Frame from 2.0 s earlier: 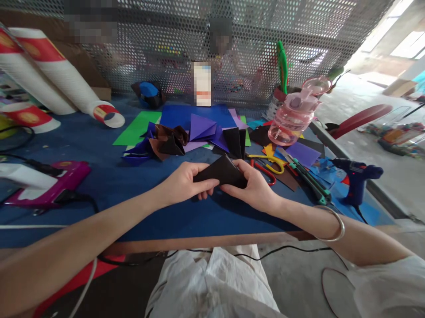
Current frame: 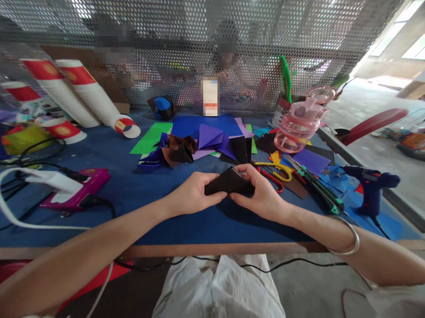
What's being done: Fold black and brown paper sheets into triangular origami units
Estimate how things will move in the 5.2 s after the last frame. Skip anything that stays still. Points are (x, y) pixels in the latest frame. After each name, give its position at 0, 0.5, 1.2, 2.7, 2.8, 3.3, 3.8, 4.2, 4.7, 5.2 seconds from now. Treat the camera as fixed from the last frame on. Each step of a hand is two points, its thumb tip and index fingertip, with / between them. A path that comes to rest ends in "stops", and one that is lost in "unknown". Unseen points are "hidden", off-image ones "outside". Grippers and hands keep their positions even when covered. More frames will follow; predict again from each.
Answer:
black folded paper sheet: (230, 182) (226, 177) (215, 166) (229, 186) (230, 185) (230, 183) (238, 168) (235, 176) (231, 184) (225, 179)
left hand: (226, 195)/(225, 194) (223, 190)/(222, 188) (213, 180)/(201, 182) (227, 202)/(220, 203) (226, 203)/(215, 206) (218, 199)/(212, 203) (199, 174)/(195, 181) (222, 176)/(223, 174) (226, 185)/(228, 187) (226, 187)/(226, 181)
right hand: (232, 197)/(232, 175) (235, 191)/(235, 171) (240, 182)/(241, 163) (230, 202)/(231, 201) (230, 202)/(232, 202) (230, 199)/(235, 200) (237, 181)/(244, 185) (234, 189)/(238, 189) (231, 196)/(235, 192) (239, 187)/(232, 189)

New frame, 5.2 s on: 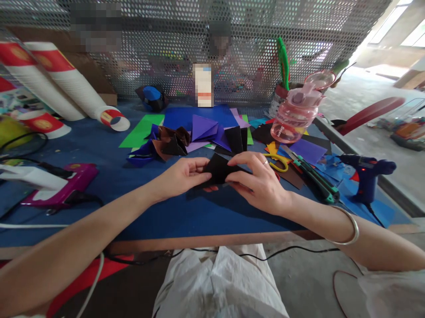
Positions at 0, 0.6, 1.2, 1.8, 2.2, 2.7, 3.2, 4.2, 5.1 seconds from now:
black folded paper sheet: (218, 170) (218, 183) (219, 185) (221, 176) (221, 175) (221, 178) (221, 174) (209, 194) (214, 199)
left hand: (220, 178)/(220, 173) (206, 179)/(213, 182) (211, 217)/(221, 181) (216, 177)/(216, 179) (216, 179)/(214, 182) (214, 201)/(230, 161) (213, 205)/(220, 176) (199, 195)/(199, 184) (204, 200)/(208, 202)
right hand: (234, 178)/(227, 181) (245, 181)/(233, 187) (231, 189)/(232, 188) (229, 181)/(234, 180) (229, 180)/(224, 160) (233, 177)/(233, 174) (240, 177)/(234, 181) (216, 188)/(225, 190) (216, 196)/(224, 189)

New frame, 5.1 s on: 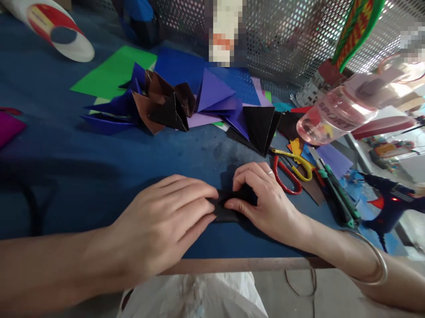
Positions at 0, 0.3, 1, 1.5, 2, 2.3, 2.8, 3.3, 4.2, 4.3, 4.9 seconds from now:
black folded paper sheet: (223, 207) (222, 192) (246, 173) (240, 178) (240, 178) (239, 177) (240, 179) stops
left hand: (211, 211)/(216, 211) (225, 200)/(222, 183) (248, 180)/(238, 193) (245, 186)/(235, 193) (246, 187)/(236, 192) (243, 187)/(234, 192) (244, 188)/(235, 191) (249, 191)/(235, 209) (239, 191)/(232, 204) (239, 190)/(232, 203) (241, 191)/(237, 204)
right hand: (224, 199)/(235, 192) (232, 196)/(247, 196) (258, 174)/(251, 174) (254, 181)/(253, 193) (256, 181)/(253, 194) (255, 182)/(255, 196) (256, 183)/(254, 196) (262, 184)/(261, 196) (257, 181)/(258, 193) (256, 182)/(257, 192) (243, 196)/(241, 190)

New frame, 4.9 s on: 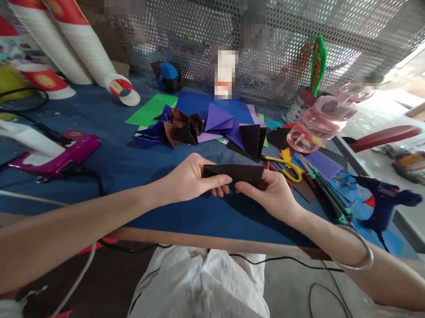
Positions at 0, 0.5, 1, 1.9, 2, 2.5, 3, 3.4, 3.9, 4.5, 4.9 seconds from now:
black folded paper sheet: (235, 173) (239, 171) (235, 172) (231, 190) (230, 192) (232, 187) (230, 187) (230, 187) (233, 186) stops
left hand: (233, 181)/(230, 191) (239, 170)/(239, 172) (232, 172)/(238, 167) (227, 196)/(237, 177) (226, 198)/(237, 179) (223, 199)/(232, 208) (214, 209)/(228, 212) (214, 207)/(225, 212) (216, 210)/(227, 210) (213, 207)/(228, 212) (215, 210)/(230, 209)
right hand: (235, 186)/(235, 184) (239, 181)/(241, 185) (238, 180)/(238, 183) (237, 182)/(242, 190) (237, 184)/(242, 190) (236, 184)/(238, 185) (236, 186)/(241, 189) (234, 196)/(238, 189) (238, 195)/(241, 182) stops

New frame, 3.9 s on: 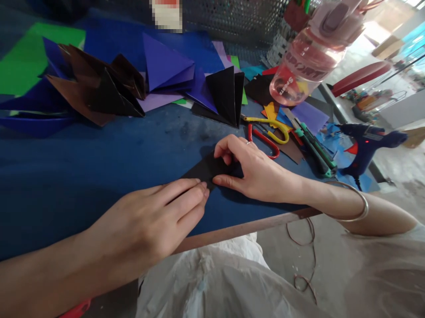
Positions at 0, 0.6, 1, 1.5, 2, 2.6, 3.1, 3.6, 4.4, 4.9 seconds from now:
black folded paper sheet: (207, 170) (208, 169) (209, 169) (210, 169) (213, 168) (210, 167) (207, 172) (207, 178) (185, 130) (191, 127)
left hand: (186, 211)/(205, 200) (182, 207)/(207, 202) (185, 211)/(209, 199) (180, 206)/(208, 197) (182, 209)/(208, 200) (178, 198)/(212, 191) (175, 215)/(200, 204) (158, 208)/(194, 208) (141, 79)/(191, 121) (196, 151)/(184, 154)
right hand: (217, 177)/(218, 161) (216, 178)/(217, 158) (216, 176)/(216, 158) (225, 169)/(220, 157) (244, 156)/(225, 160) (238, 181)/(225, 193) (237, 178)/(224, 190) (237, 178)/(220, 189) (192, 137)/(204, 131) (208, 128)/(205, 123)

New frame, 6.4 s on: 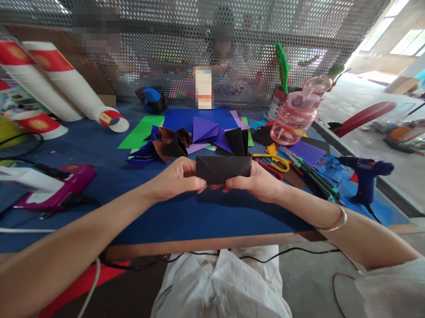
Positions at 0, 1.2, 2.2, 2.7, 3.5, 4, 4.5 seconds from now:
black folded paper sheet: (223, 169) (215, 170) (189, 145) (209, 166) (213, 176) (208, 169) (210, 173)
left hand: (205, 187)/(199, 194) (219, 184)/(212, 195) (198, 157)/(188, 171) (214, 179)/(205, 183) (215, 180)/(221, 175) (206, 165)/(207, 153) (202, 167)/(206, 149)
right hand: (223, 187)/(215, 180) (223, 190)/(223, 186) (235, 166)/(236, 168) (232, 165)/(226, 156) (235, 168)/(226, 178) (233, 166)/(230, 177) (224, 189)/(219, 191)

